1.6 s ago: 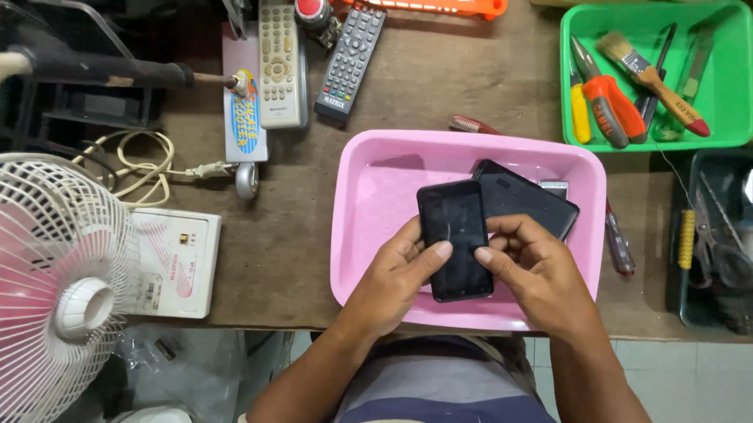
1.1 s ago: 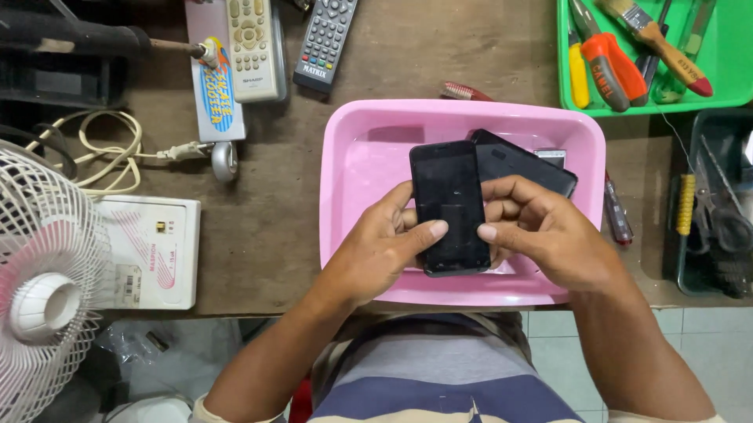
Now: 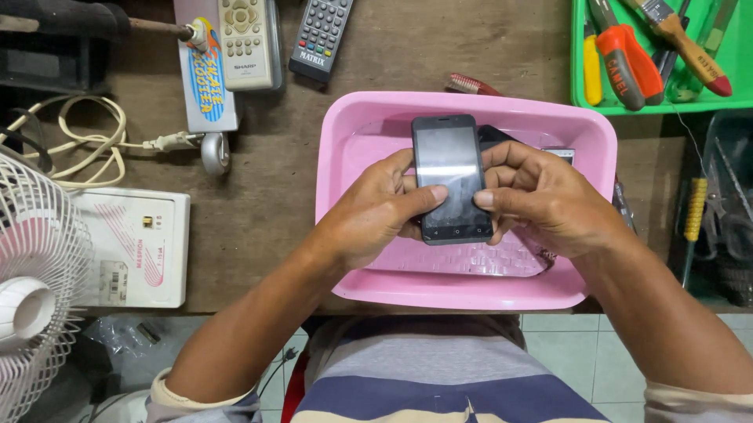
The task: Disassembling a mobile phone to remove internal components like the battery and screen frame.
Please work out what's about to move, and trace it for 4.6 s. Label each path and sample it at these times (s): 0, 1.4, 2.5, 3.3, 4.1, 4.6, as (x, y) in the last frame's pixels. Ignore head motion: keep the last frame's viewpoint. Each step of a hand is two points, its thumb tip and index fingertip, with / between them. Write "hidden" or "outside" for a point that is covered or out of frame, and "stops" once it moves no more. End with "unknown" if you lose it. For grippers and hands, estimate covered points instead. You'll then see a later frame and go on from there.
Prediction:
black smartphone: (452, 180) (376, 165) (475, 155) (477, 183) (558, 185) (564, 178)
black phone back cover: (494, 137) (489, 180) (487, 235) (447, 214) (462, 193) (462, 193)
left hand: (445, 190)/(450, 162) (373, 189)/(375, 149) (455, 176)/(461, 155) (444, 164)/(442, 144) (414, 146)/(423, 141) (433, 171)/(417, 156)
right hand: (478, 200)/(469, 171) (475, 218)/(505, 147) (513, 192)/(504, 174) (465, 241)/(505, 134) (615, 190)/(524, 170) (613, 189)/(522, 177)

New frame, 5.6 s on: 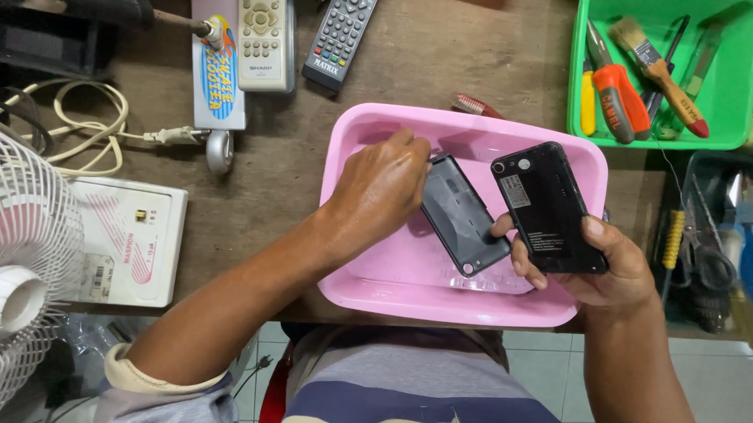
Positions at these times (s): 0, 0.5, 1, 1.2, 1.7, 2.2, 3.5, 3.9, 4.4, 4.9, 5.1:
black smartphone: (549, 209) (548, 214) (532, 222) (530, 223) (514, 229) (516, 233) (563, 220) (548, 213) (543, 216) (525, 227) (508, 237)
black phone back cover: (462, 215) (454, 206) (475, 225) (479, 232) (469, 225) (455, 220) (447, 193) (461, 197) (457, 202) (452, 195) (447, 199)
left hand: (424, 161)/(411, 170) (437, 169)/(428, 168) (458, 190)/(464, 162) (482, 218)/(471, 166) (478, 251)/(462, 155) (490, 259)/(477, 158) (463, 228)/(504, 194) (462, 247)/(515, 222) (461, 240)/(440, 188) (448, 240)/(436, 180) (458, 224)/(451, 198)
right hand: (591, 225)/(511, 201) (594, 227)/(512, 199) (572, 232)/(494, 226) (565, 233)/(497, 246) (518, 283)/(508, 200) (509, 280)/(509, 198) (613, 226)/(527, 213) (591, 217)/(538, 200) (584, 228)/(517, 209) (558, 243)/(498, 220) (532, 258)/(472, 239)

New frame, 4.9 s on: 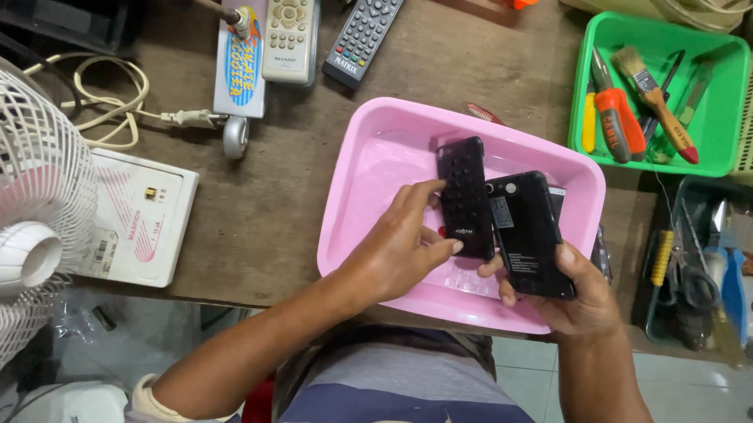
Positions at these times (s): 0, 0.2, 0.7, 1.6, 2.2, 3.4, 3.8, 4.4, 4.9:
black smartphone: (529, 235) (513, 243) (509, 246) (521, 255) (561, 214) (536, 215) (493, 193) (488, 195) (501, 204)
black phone back cover: (465, 197) (461, 200) (476, 183) (462, 230) (477, 217) (478, 211) (460, 171) (454, 250) (459, 252)
left hand: (455, 243)/(445, 185) (467, 227)/(459, 203) (445, 232)/(455, 189) (460, 249)/(463, 214) (491, 231)/(473, 177) (495, 218)/(484, 166) (494, 208)/(494, 193) (480, 195)/(482, 180) (490, 207)/(499, 188)
right hand: (561, 251)/(503, 228) (537, 263)/(477, 244) (531, 267)/(474, 246) (559, 280)/(488, 273) (600, 232)/(519, 214) (547, 226)/(497, 218) (472, 234)/(526, 153) (510, 228)/(500, 200) (516, 227)/(516, 209)

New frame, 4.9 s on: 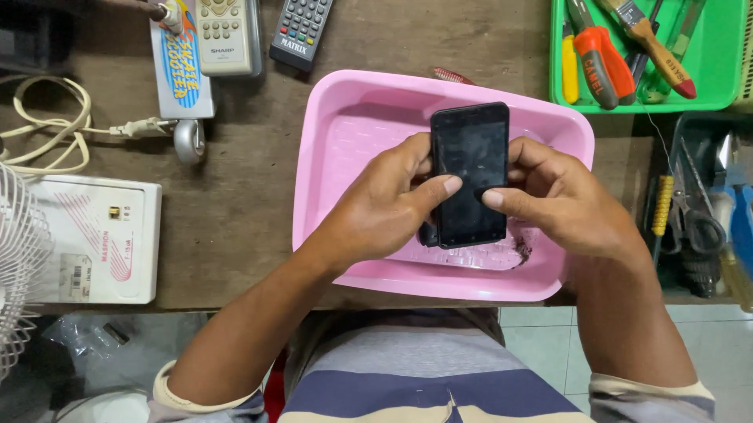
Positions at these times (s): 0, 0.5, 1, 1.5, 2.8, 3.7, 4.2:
black smartphone: (469, 175) (563, 118) (571, 123) (583, 139) (483, 200) (479, 191) (475, 192)
black phone back cover: (428, 233) (452, 205) (450, 151) (456, 194) (455, 165) (451, 154) (448, 161)
left hand: (454, 181)/(464, 158) (465, 184)/(436, 131) (464, 178)/(473, 136) (454, 203)/(473, 148) (435, 146)/(502, 158) (467, 175)/(486, 183) (482, 205)/(476, 211)
right hand: (490, 198)/(489, 178) (564, 148)/(572, 109) (567, 151)/(582, 127) (580, 176)/(587, 134) (483, 227)/(489, 199) (468, 224)/(501, 190) (465, 225)/(501, 192)

